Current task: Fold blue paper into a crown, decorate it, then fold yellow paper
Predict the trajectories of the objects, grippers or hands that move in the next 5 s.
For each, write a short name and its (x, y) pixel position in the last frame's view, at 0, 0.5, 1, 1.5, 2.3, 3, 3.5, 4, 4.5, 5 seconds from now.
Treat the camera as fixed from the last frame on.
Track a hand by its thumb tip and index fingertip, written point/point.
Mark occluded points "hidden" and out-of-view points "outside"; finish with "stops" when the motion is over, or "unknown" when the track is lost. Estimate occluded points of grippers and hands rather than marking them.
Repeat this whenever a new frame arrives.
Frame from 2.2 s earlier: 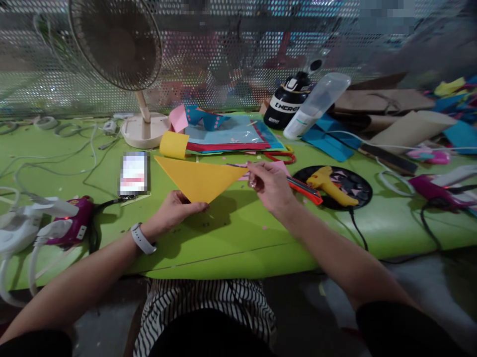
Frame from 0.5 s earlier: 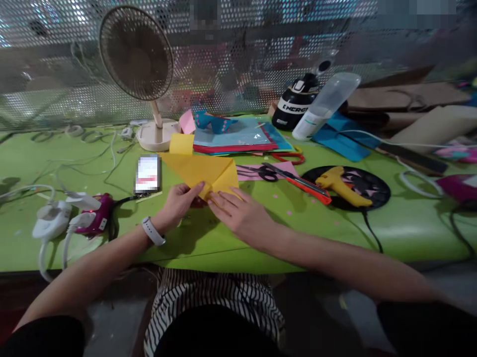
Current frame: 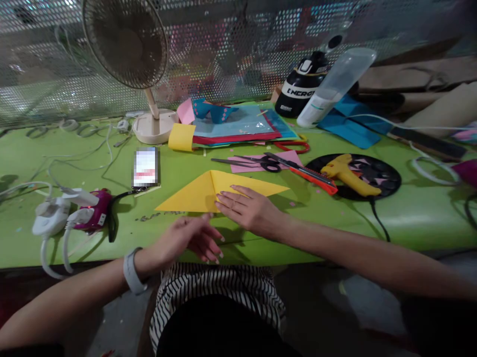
left hand: (211, 213)/(222, 241) (210, 214)/(209, 213) (208, 205)/(202, 210) (206, 202)/(197, 206) (230, 235)/(226, 194) (230, 236)/(224, 195) (229, 236)/(225, 195) (228, 234)/(229, 198) stops
right hand: (229, 210)/(214, 208) (230, 210)/(219, 210) (228, 203)/(232, 206) (226, 201)/(234, 203) (227, 201)/(234, 203) (228, 201)/(234, 203) (237, 198)/(247, 201) (255, 161)/(255, 166) (220, 240)/(224, 196) (223, 242)/(226, 197)

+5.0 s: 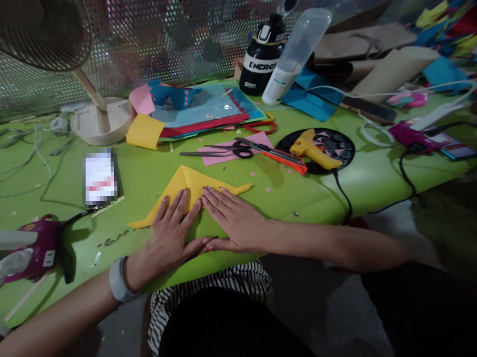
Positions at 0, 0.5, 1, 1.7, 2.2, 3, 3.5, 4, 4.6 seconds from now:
yellow folded paper triangle: (187, 187) (187, 188) (186, 193) (188, 196) (185, 199) (189, 193) (186, 197) (182, 195) (188, 192)
right hand: (204, 252)/(201, 199) (238, 227)/(236, 182) (213, 245)/(197, 199) (217, 250)/(199, 204) (216, 247)/(199, 202) (219, 238)/(203, 194) (244, 216)/(230, 180) (188, 223)/(207, 217) (237, 203)/(258, 197)

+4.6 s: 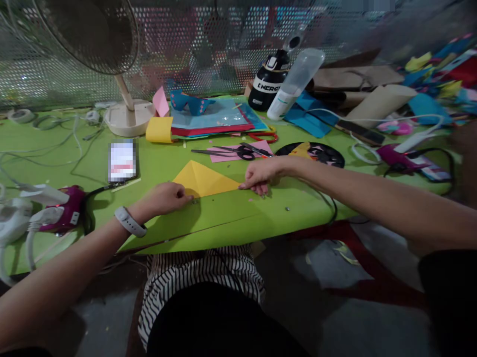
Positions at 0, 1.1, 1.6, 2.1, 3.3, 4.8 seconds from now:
left hand: (193, 198)/(180, 204) (193, 205)/(173, 217) (144, 210)/(123, 230) (181, 203)/(183, 200) (179, 202)/(183, 200) (211, 212)/(203, 185)
right hand: (238, 193)/(256, 191) (211, 202)/(227, 195) (213, 201)/(228, 198) (216, 195)/(215, 200) (219, 192)/(214, 196) (211, 185)/(214, 187)

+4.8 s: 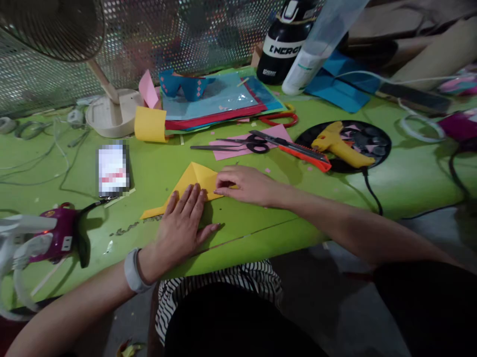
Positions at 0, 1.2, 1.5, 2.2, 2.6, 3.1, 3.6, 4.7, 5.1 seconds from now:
yellow folded paper triangle: (197, 183) (196, 181) (195, 180) (194, 182) (195, 181) (190, 189) (192, 193) (195, 191) (198, 185)
left hand: (218, 226)/(206, 192) (224, 232)/(210, 193) (224, 231)/(211, 192) (225, 231)/(211, 193) (226, 232)/(210, 193) (225, 235)/(213, 196) (221, 237)/(187, 200) (175, 211)/(158, 211) (213, 202)/(191, 216)
right hand: (216, 191)/(220, 192) (245, 181)/(253, 183) (242, 181)/(256, 183) (222, 207)/(206, 187) (229, 230)/(219, 182) (205, 229)/(193, 185) (206, 233)/(193, 191) (213, 220)/(206, 180) (212, 221)/(206, 182)

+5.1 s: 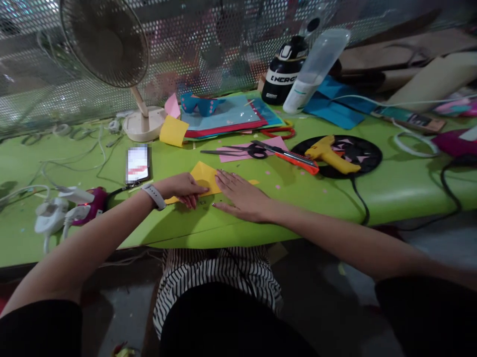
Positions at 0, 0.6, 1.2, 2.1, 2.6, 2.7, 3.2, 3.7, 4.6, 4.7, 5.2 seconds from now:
yellow folded paper triangle: (204, 178) (205, 179) (202, 182) (200, 178) (202, 177) (202, 177) (204, 180) (201, 178) (189, 176) stops
left hand: (216, 192)/(196, 203) (210, 201)/(195, 206) (163, 210)/(150, 223) (208, 222)/(205, 190) (205, 222)/(207, 187) (205, 221)/(206, 187) (199, 217)/(203, 184) (188, 197)/(192, 205) (184, 171)/(186, 169) (182, 174)/(186, 169) (178, 175)/(180, 172)
right hand: (213, 207)/(212, 178) (214, 208)/(213, 177) (216, 209)/(212, 177) (202, 197)/(217, 198) (236, 189)/(258, 189) (245, 188)/(267, 187) (226, 194)/(229, 185) (209, 197)/(220, 195) (258, 151)/(261, 149) (255, 154)/(259, 151) (269, 155)/(270, 157)

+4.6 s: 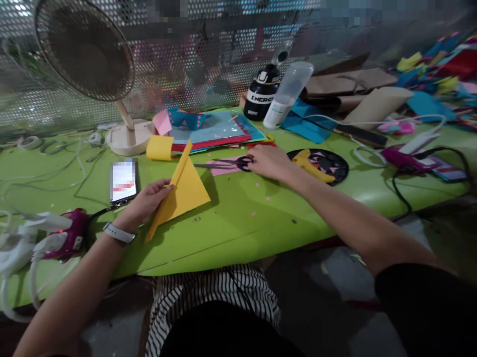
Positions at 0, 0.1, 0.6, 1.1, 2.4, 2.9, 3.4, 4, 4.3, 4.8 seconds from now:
yellow folded paper triangle: (183, 192) (184, 195) (182, 192) (175, 185) (174, 184) (174, 184) (174, 183) (174, 184) (175, 181) (173, 179)
black scissors: (237, 163) (238, 164) (245, 167) (221, 183) (216, 202) stops
left hand: (178, 188)/(180, 186) (176, 191)/(180, 185) (172, 193)/(173, 189) (163, 187)/(164, 187) (163, 184)/(166, 182) (162, 184)/(165, 181) (162, 184)/(164, 181) (163, 184)/(165, 182) (161, 184)/(164, 182) (160, 184)/(161, 180)
right hand: (248, 165)/(250, 163) (245, 168)/(247, 164) (258, 168)/(259, 170) (224, 191)/(233, 190) (214, 218)/(224, 210) stops

